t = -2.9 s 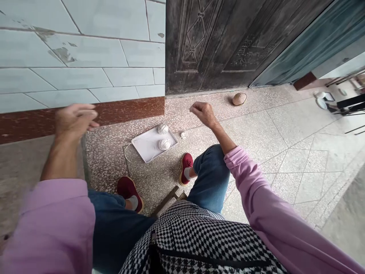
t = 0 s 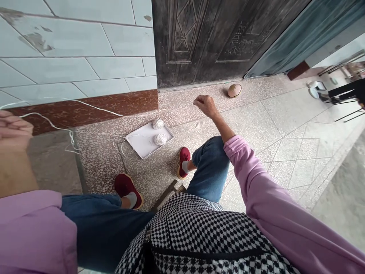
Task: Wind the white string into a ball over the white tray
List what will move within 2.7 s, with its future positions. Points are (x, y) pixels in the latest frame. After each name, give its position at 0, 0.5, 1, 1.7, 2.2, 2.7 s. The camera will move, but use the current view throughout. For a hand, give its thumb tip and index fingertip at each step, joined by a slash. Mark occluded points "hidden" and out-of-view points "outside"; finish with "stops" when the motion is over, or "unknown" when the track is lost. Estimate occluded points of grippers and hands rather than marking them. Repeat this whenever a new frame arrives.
loose white string: (100, 110) (97, 107) (109, 147) (121, 98) (102, 109) (104, 153)
right hand: (192, 103)/(195, 106) (199, 101)/(200, 103) (169, 105)/(172, 109) (177, 105)/(180, 108) (195, 107)/(195, 110) (182, 104)/(183, 107)

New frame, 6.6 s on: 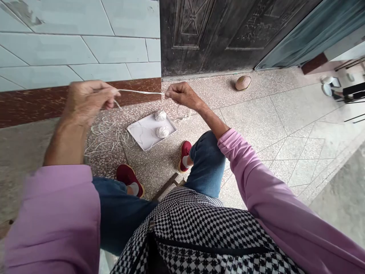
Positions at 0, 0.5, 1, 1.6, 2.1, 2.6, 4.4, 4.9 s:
loose white string: (141, 92) (109, 100) (108, 138) (146, 98) (117, 98) (106, 138) (179, 100) (159, 105)
right hand: (156, 94)/(168, 99) (213, 98)/(213, 99) (180, 96)/(181, 99) (146, 99)/(164, 101) (199, 105)/(200, 107) (184, 108)/(184, 111) unknown

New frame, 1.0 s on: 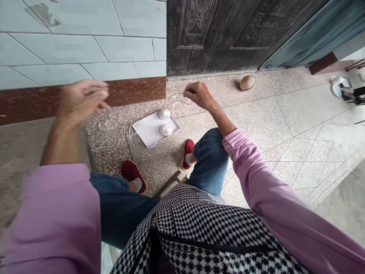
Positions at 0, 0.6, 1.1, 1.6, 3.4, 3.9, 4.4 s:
loose white string: (114, 133) (151, 95) (124, 96) (113, 133) (183, 98) (163, 103) (180, 105)
left hand: (118, 96)/(118, 87) (140, 100)/(141, 99) unknown
right hand: (184, 95)/(185, 98) (152, 96)/(168, 99) (202, 104)/(204, 106) (188, 106)/(188, 110) unknown

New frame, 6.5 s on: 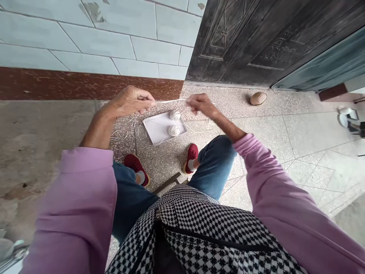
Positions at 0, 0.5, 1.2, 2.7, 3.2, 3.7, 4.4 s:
loose white string: (170, 100) (199, 124) (188, 106) (199, 112) (174, 113) (203, 119) (203, 110)
left hand: (154, 105)/(154, 108) (157, 105)/(158, 108) (152, 106)/(152, 106) (153, 110)/(152, 111) (169, 114)/(165, 117) (164, 112)/(161, 115) (156, 103)/(152, 105)
right hand: (178, 99)/(188, 107) (213, 108)/(214, 109) (219, 109)/(221, 110) (239, 107)/(238, 110) (174, 114)/(177, 115) (224, 113)/(224, 114) unknown

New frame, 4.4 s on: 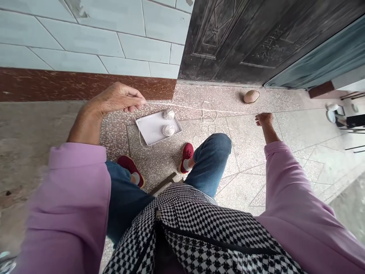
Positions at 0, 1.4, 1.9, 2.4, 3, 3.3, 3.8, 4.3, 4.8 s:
large white string ball: (168, 130) (168, 130) (168, 130) (163, 118) (150, 92) (131, 93) (126, 100) (135, 82) (152, 104)
loose white string: (197, 109) (198, 97) (203, 126) (202, 105) (203, 114) (209, 114) (209, 116) (211, 116) (210, 111)
left hand: (148, 102)/(144, 105) (185, 93)/(184, 95) unknown

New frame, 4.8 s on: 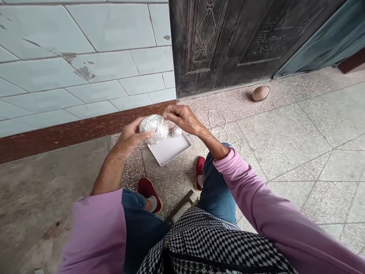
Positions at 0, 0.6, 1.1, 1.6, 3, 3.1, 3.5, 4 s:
large white string ball: (153, 129) (141, 116) (158, 134) (139, 116) (135, 116) (133, 115) (145, 125) (149, 112)
left hand: (157, 132)/(153, 120) (146, 121)/(140, 108) (161, 136)/(157, 125) (140, 125)/(139, 110) (135, 124)/(133, 108) (139, 120)/(124, 107) (152, 130)/(144, 114) (150, 121)/(149, 105)
right hand: (160, 114)/(167, 121) (152, 132)/(157, 137) (153, 109)/(168, 119) unknown

